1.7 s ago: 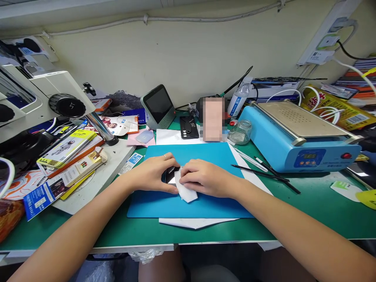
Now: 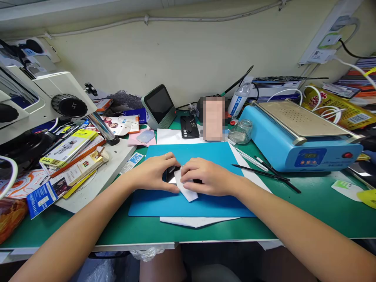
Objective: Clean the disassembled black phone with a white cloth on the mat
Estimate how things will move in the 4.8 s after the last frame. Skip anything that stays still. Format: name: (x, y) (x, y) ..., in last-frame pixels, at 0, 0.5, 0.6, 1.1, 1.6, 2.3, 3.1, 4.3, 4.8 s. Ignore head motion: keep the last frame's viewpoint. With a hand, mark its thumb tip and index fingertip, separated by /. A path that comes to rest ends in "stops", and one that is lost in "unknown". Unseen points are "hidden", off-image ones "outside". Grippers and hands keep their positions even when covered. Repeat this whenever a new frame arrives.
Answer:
white cleaning cloth: (186, 186) (203, 184) (196, 191) (196, 183) (188, 190) (194, 180) (193, 184) (191, 185) (201, 180)
left hand: (180, 192)/(179, 171) (179, 192)/(180, 170) (179, 192)/(180, 170) (179, 192)/(179, 170) (179, 192)/(179, 170) (179, 192)/(179, 170) (180, 192)/(180, 170) (180, 192)/(179, 170) (174, 191)/(169, 171)
right hand: (188, 182)/(187, 184) (188, 181)/(193, 183) (187, 186)/(192, 186) (188, 183)/(189, 184) (188, 183)/(189, 183) (190, 179)/(189, 180) (191, 179)/(189, 181) (190, 179)/(189, 182) (193, 175)/(196, 177)

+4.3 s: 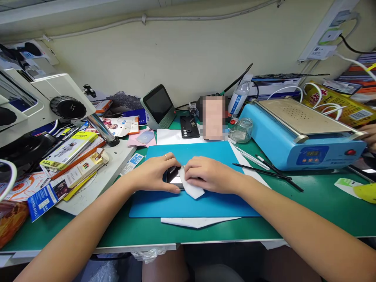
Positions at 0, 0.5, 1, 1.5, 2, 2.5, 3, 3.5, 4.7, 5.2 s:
white cleaning cloth: (192, 185) (202, 180) (176, 180) (183, 177) (187, 191) (186, 186) (185, 185) (181, 187) (185, 186) (189, 183)
left hand: (181, 192)/(180, 170) (175, 191)/(170, 171) stops
right hand: (191, 179)/(190, 182) (194, 175)/(197, 177) (182, 199)/(177, 184) (181, 194)/(180, 181) (185, 190)/(186, 186) (184, 189)/(184, 186) (182, 193)/(182, 187) (183, 194)/(184, 188) (185, 191)/(187, 187) (184, 187)/(186, 185)

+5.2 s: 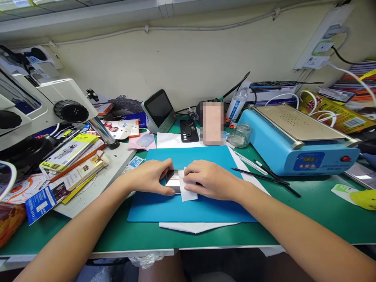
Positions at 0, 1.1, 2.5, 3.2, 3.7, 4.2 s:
white cleaning cloth: (187, 187) (180, 190) (182, 190) (192, 189) (191, 196) (203, 189)
right hand: (183, 191)/(184, 189) (183, 200)/(172, 176) (181, 204)/(167, 180) (191, 195)/(182, 182) (184, 204)/(183, 188) (189, 194)/(185, 177)

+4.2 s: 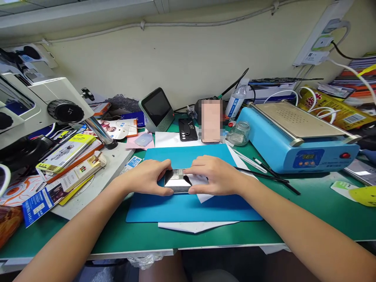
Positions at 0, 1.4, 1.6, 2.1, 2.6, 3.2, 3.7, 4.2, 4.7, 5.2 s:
white cleaning cloth: (202, 188) (194, 180) (190, 187) (192, 182) (200, 184) (201, 181) (200, 183) (196, 185) (199, 174) (199, 176)
right hand: (187, 194)/(183, 176) (192, 177)/(190, 179) (191, 179)/(191, 183) (192, 174)/(193, 178) (199, 179)/(197, 182) (201, 182)/(197, 182) (200, 186)/(198, 183) (200, 189)/(199, 185) (200, 182)/(198, 178) (201, 185)/(199, 178)

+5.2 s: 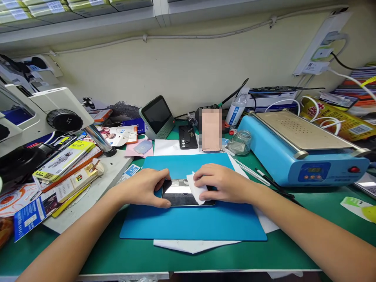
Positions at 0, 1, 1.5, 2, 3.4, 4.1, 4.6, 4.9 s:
white cleaning cloth: (198, 188) (198, 189) (196, 197) (198, 193) (196, 188) (195, 199) (197, 191) (197, 190)
right hand: (200, 199)/(198, 190) (200, 198)/(196, 194) (200, 200)/(196, 195) (199, 200)/(196, 196) (198, 197)/(193, 194) (198, 200)/(192, 197) (198, 198)/(192, 194) (197, 197)/(193, 194)

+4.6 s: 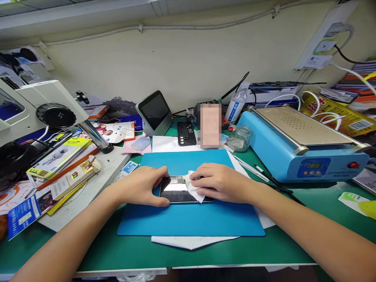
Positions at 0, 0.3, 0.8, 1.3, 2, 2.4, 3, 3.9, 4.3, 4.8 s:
white cleaning cloth: (195, 187) (195, 186) (190, 197) (195, 187) (192, 198) (194, 190) (193, 197) (192, 202) (193, 197) (197, 189)

